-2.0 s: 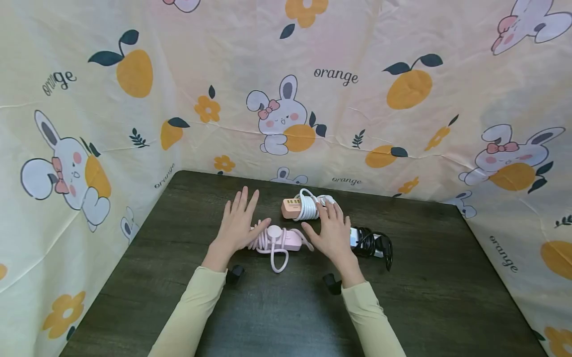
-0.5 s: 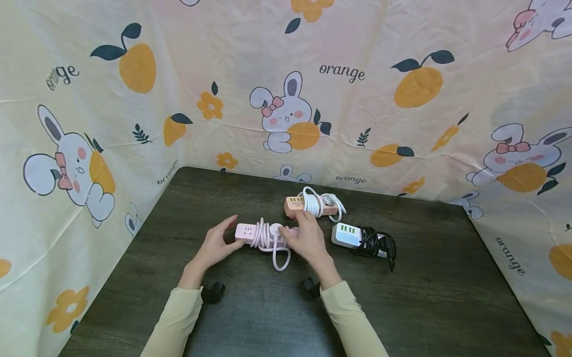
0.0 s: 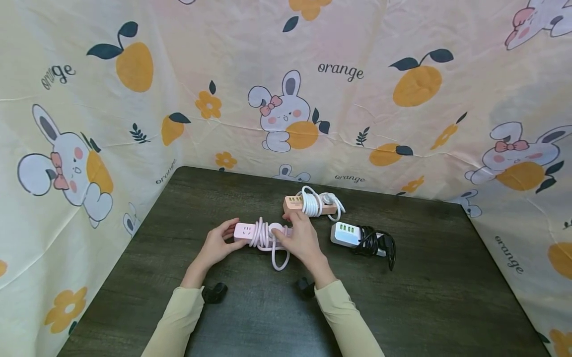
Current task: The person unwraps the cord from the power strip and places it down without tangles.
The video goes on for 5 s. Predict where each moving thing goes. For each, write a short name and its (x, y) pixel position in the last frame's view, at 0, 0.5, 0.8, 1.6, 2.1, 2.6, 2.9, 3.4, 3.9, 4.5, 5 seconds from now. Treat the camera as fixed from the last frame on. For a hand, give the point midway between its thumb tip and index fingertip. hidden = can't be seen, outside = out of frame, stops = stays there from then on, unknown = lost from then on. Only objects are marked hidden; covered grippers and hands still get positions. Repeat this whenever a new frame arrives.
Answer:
pink power strip with cord: (265, 235) (265, 235) (266, 234) (267, 238) (269, 234) (278, 223) (288, 217) (305, 211) stops
left hand: (241, 231) (243, 230) (245, 232) (246, 238) (246, 235) (254, 226) (264, 218) (283, 211) stops
right hand: (278, 225) (277, 225) (278, 225) (283, 223) (288, 221) (295, 210) (306, 202) (314, 202) (316, 203) (316, 204) (316, 211)

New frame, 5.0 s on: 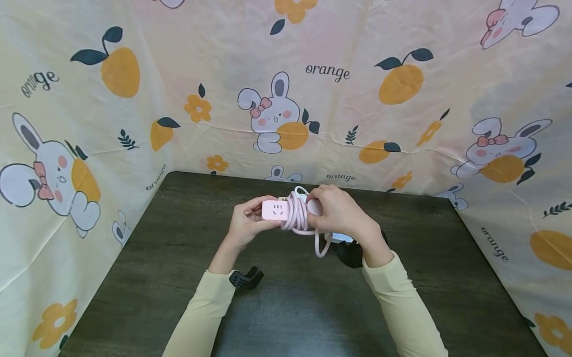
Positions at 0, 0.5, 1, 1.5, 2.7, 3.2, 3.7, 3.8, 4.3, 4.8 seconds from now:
pink power strip with cord: (299, 211) (299, 213) (292, 202) (286, 197) (276, 190) (281, 194) (284, 203) (284, 203) (277, 196) (264, 187)
left hand: (277, 212) (277, 214) (267, 205) (258, 201) (248, 196) (252, 198) (254, 205) (254, 205) (248, 201) (236, 192)
right hand: (309, 210) (309, 214) (310, 222) (328, 224) (357, 229) (346, 210) (377, 160) (388, 155) (413, 198) (392, 261)

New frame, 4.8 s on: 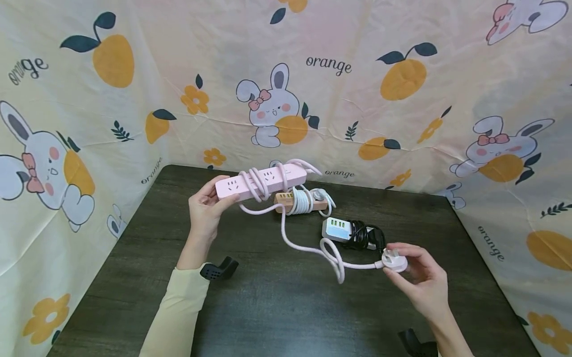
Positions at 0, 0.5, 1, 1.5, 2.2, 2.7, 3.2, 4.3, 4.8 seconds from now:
pink power strip with cord: (262, 182) (259, 180) (263, 178) (263, 178) (267, 180) (269, 181) (269, 181) (274, 190) (275, 195)
right hand: (391, 260) (386, 281) (381, 294) (376, 303) (366, 277) (337, 244) (297, 219) (289, 185) (313, 177)

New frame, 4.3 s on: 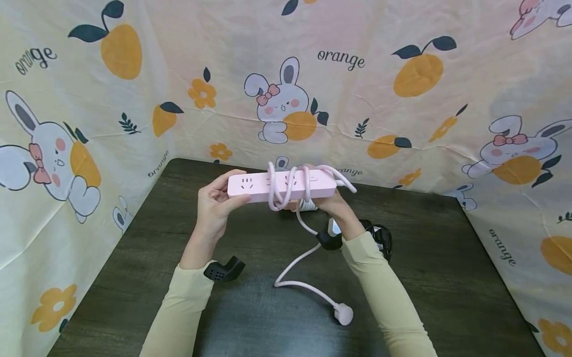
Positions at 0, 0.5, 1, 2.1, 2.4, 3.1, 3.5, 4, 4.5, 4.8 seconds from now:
pink power strip with cord: (282, 185) (282, 191) (275, 186) (275, 189) (273, 189) (260, 176) (264, 175) (269, 174) (272, 176) (274, 179)
left hand: (248, 184) (247, 189) (243, 184) (241, 187) (239, 187) (226, 177) (231, 175) (236, 174) (239, 175) (241, 178)
right hand: (297, 182) (321, 173) (347, 196) (352, 175) (374, 179) (377, 268) (360, 299) (343, 303) (332, 295) (331, 253)

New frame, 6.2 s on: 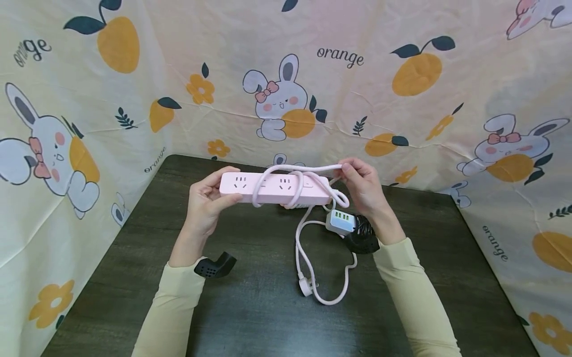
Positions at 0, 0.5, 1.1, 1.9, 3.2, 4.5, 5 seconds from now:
pink power strip with cord: (274, 188) (264, 173) (267, 180) (251, 179) (180, 188) (189, 230) (197, 247)
left hand: (241, 182) (231, 172) (233, 177) (221, 178) (149, 181) (161, 224) (170, 241)
right hand: (339, 167) (336, 225) (332, 200) (409, 202) (413, 228) (403, 327) (388, 327)

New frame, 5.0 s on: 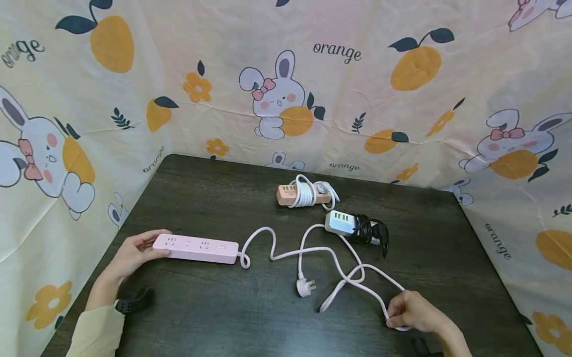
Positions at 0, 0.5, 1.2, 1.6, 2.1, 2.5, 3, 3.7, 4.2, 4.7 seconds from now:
pink power strip with cord: (196, 248) (207, 258) (215, 261) (221, 262) (232, 263) stops
left hand: (169, 242) (178, 256) (189, 258) (194, 258) (211, 236) (240, 221) (267, 211) (309, 208) (330, 208) (340, 211)
right hand: (389, 326) (382, 320) (376, 302) (379, 285) (385, 269) (387, 259) (389, 250) (386, 239) (387, 233) (387, 227)

